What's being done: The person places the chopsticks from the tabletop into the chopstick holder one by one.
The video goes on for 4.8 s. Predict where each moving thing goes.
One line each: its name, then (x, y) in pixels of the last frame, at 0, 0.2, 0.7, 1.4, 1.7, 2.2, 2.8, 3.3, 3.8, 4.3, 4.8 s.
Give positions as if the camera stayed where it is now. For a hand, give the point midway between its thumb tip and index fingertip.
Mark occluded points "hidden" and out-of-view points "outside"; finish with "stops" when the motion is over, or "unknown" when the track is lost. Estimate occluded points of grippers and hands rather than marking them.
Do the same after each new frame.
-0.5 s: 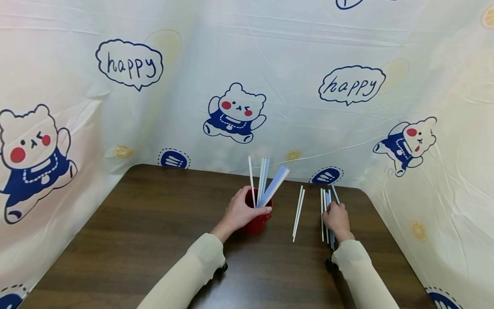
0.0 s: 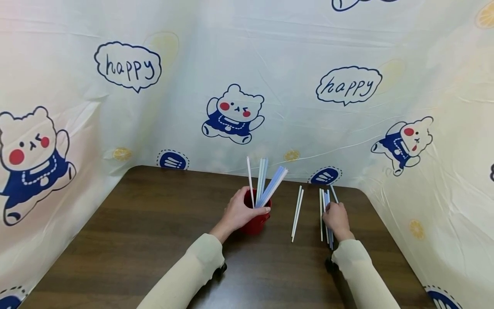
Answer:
pale green chopstick: (321, 215) (321, 215) (316, 213) (318, 219) (314, 219) (306, 208) (302, 197) (301, 186) (299, 181) (295, 181) (291, 182)
right hand: (320, 213) (318, 214) (309, 212) (314, 216) (310, 220) (300, 204) (295, 194) (294, 184) (292, 179) (288, 179) (284, 181)

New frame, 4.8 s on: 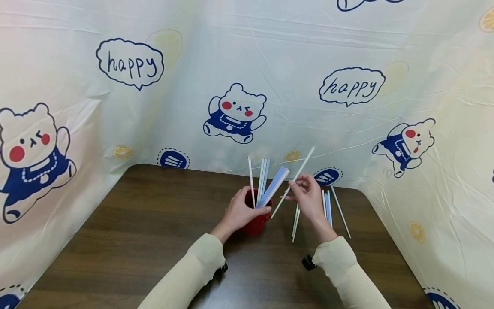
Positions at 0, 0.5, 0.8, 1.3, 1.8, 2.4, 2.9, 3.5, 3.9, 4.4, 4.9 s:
pale green chopstick: (293, 183) (290, 183) (289, 183) (291, 180) (299, 169) (274, 193) hidden hidden hidden hidden hidden
right hand: (286, 181) (283, 182) (281, 182) (283, 179) (289, 170) (265, 195) (281, 191) (328, 197) (331, 200) (334, 202) (332, 207)

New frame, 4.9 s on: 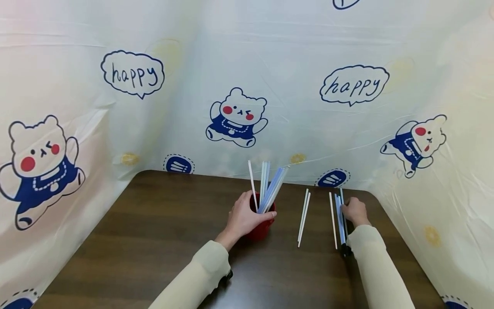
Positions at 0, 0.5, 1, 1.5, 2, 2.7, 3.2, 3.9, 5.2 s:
light blue chopstick: (344, 215) (344, 214) (343, 216) (339, 232) (340, 236) (333, 196) (311, 178) (284, 178) (277, 187)
right hand: (340, 210) (339, 208) (338, 211) (334, 225) (334, 230) (331, 190) (310, 173) (279, 176) (269, 185)

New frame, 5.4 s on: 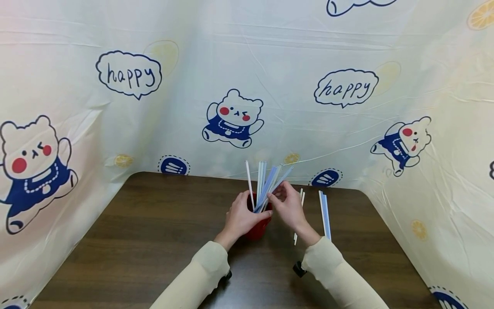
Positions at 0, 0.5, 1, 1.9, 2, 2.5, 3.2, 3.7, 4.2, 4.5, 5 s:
light blue chopstick: (327, 221) (327, 221) (327, 221) (327, 221) (327, 221) (328, 222) (325, 222) (324, 223) (323, 225) (321, 226) (319, 228)
right hand: (263, 191) (257, 201) (267, 194) (305, 203) (308, 206) (316, 211) (317, 216) (315, 221) (316, 221) (314, 222) (312, 222)

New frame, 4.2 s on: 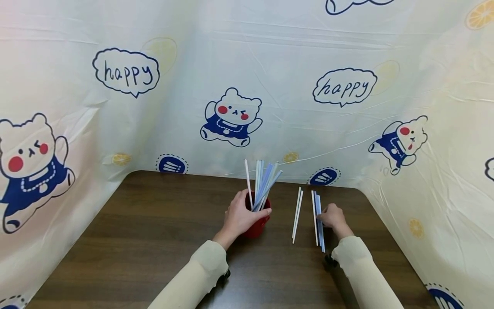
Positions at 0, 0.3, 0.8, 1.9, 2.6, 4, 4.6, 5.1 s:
light blue chopstick: (321, 223) (319, 225) (317, 227) (317, 230) (308, 204) (273, 196) (267, 194) (267, 194)
right hand: (314, 220) (312, 221) (310, 221) (309, 224) (303, 196) (267, 194) (270, 199) (289, 200)

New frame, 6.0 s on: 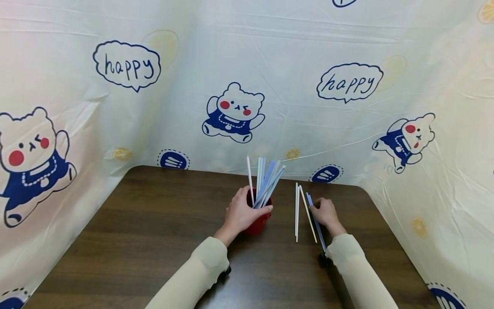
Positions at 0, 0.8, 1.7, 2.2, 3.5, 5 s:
lavender blue chopstick: (318, 222) (316, 222) (318, 226) (321, 236) (316, 219) (285, 194)
right hand: (307, 206) (306, 207) (309, 211) (319, 216) (317, 202) (292, 176)

